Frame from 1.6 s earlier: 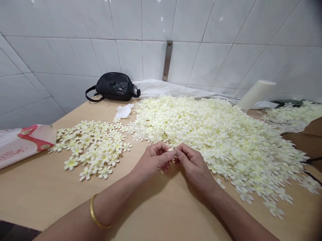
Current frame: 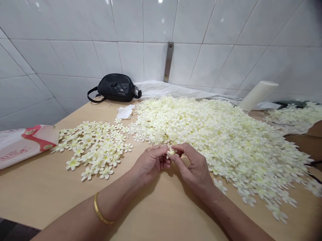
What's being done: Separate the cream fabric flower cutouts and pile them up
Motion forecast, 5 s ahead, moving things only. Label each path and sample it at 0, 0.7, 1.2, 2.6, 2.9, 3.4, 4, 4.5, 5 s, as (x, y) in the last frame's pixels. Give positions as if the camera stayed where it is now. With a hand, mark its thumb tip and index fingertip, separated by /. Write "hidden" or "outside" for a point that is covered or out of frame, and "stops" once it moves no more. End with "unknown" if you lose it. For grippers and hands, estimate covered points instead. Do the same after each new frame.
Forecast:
small stack of cream fabric flowers: (170, 151) (172, 150) (174, 152) (161, 144) (170, 150) (173, 154) (175, 153) (174, 153) (164, 143)
left hand: (171, 148)/(171, 152) (173, 147)/(171, 153) (176, 155)/(172, 153) (161, 141)/(157, 143) (170, 151)/(166, 151) (174, 153)/(174, 156) (176, 159)/(173, 157) (176, 155)/(172, 156) (167, 148)/(161, 147)
right hand: (175, 156)/(171, 152) (180, 155)/(171, 156) (180, 155)/(176, 161) (182, 159)/(180, 164) (181, 154)/(176, 152) (181, 159)/(175, 163) (179, 154)/(177, 162) (178, 153)/(176, 161) (193, 148)/(194, 156)

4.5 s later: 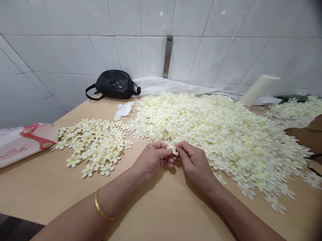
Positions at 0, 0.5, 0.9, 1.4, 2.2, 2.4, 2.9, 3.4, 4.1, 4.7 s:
small stack of cream fabric flowers: (173, 148) (163, 139) (165, 141) (173, 149) (175, 149) (168, 144) (170, 146) (176, 150) stops
cream fabric flower cutout: hidden (191, 141) (180, 151) hidden hidden hidden hidden hidden hidden hidden
cream fabric flower cutout: hidden hidden hidden hidden hidden (188, 144) (182, 151) hidden hidden hidden
left hand: (175, 150)/(171, 152) (166, 144)/(161, 143) (167, 146)/(162, 144) (176, 151)/(174, 154) (174, 155)/(171, 152) (169, 150)/(166, 146) (172, 151)/(168, 149) (176, 153)/(174, 153) (174, 147)/(175, 153) (175, 154)/(172, 153)
right hand: (178, 149)/(176, 157) (192, 143)/(194, 151) (190, 156)/(191, 163) (182, 154)/(174, 157) (180, 149)/(180, 157) (190, 145)/(190, 152) (189, 153)/(186, 157) (183, 153)/(176, 158) (181, 150)/(178, 156) (179, 150)/(176, 158)

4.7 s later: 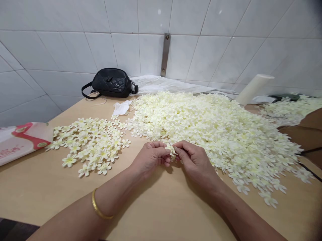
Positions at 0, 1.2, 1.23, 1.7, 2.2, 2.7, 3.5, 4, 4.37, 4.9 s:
left hand: (173, 152)/(169, 151) (173, 152)/(168, 151) (173, 152)/(168, 151) (172, 150)/(169, 149) (174, 149)/(172, 154) (177, 155)/(171, 154) (175, 153)/(171, 153) (174, 147)/(174, 150) (174, 150)/(169, 154) (168, 142)/(166, 154)
right hand: (177, 148)/(173, 156) (184, 148)/(181, 149) (182, 150)/(179, 150) (186, 144)/(185, 151) (178, 152)/(172, 156) (180, 152)/(177, 160) (176, 149)/(174, 149) (179, 148)/(175, 148) (177, 150)/(171, 149) (174, 152)/(166, 153)

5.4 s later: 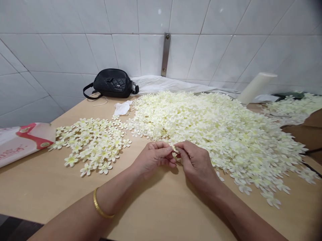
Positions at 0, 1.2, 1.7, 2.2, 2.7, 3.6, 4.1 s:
small stack of cream fabric flowers: (175, 151) (175, 148) (171, 144) (173, 150) (174, 152) (172, 148) (172, 149)
right hand: (179, 149)/(174, 152) (180, 146)/(177, 151) (180, 149)/(173, 144) (178, 150)/(172, 156) (180, 151)/(177, 161) (179, 151)/(173, 157) (179, 151)/(173, 157)

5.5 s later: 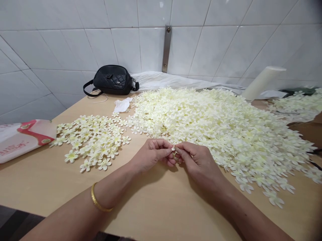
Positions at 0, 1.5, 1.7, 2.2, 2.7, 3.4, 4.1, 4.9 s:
small stack of cream fabric flowers: (174, 149) (172, 147) (172, 146) (166, 140) (172, 142) (173, 145) (169, 143) (174, 145)
cream fabric flower cutout: hidden hidden hidden (180, 139) (175, 164) stops
left hand: (175, 150)/(174, 153) (173, 148)/(170, 152) (173, 145)/(170, 152) (170, 144)/(164, 148) (172, 140)/(169, 150) (175, 146)/(171, 153) (164, 134)/(171, 140) (174, 147)/(170, 149)
right hand: (179, 149)/(176, 161) (178, 148)/(173, 154) (178, 149)/(173, 154) (185, 139)/(184, 143) (184, 146)/(175, 142) (177, 143)/(177, 149) (181, 154)/(167, 150) (182, 141)/(179, 143)

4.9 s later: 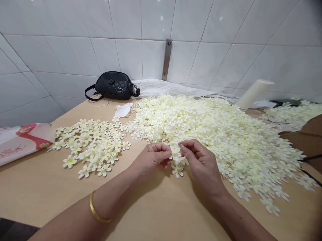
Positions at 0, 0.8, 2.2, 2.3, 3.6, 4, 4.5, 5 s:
small stack of cream fabric flowers: (175, 151) (176, 149) (166, 146) (166, 146) (171, 151) (171, 151) (173, 153) (173, 155)
left hand: (175, 153)/(170, 156) (174, 148)/(172, 153) (166, 144)/(163, 150) (167, 144)/(163, 151) (173, 151)/(167, 157) (175, 154)/(173, 158) stops
right hand: (183, 148)/(180, 149) (178, 150)/(180, 159) (183, 168)/(184, 176) (183, 169)/(183, 178) (179, 153)/(174, 156) (179, 154)/(171, 158) (178, 154)/(171, 163) (177, 156)/(168, 161)

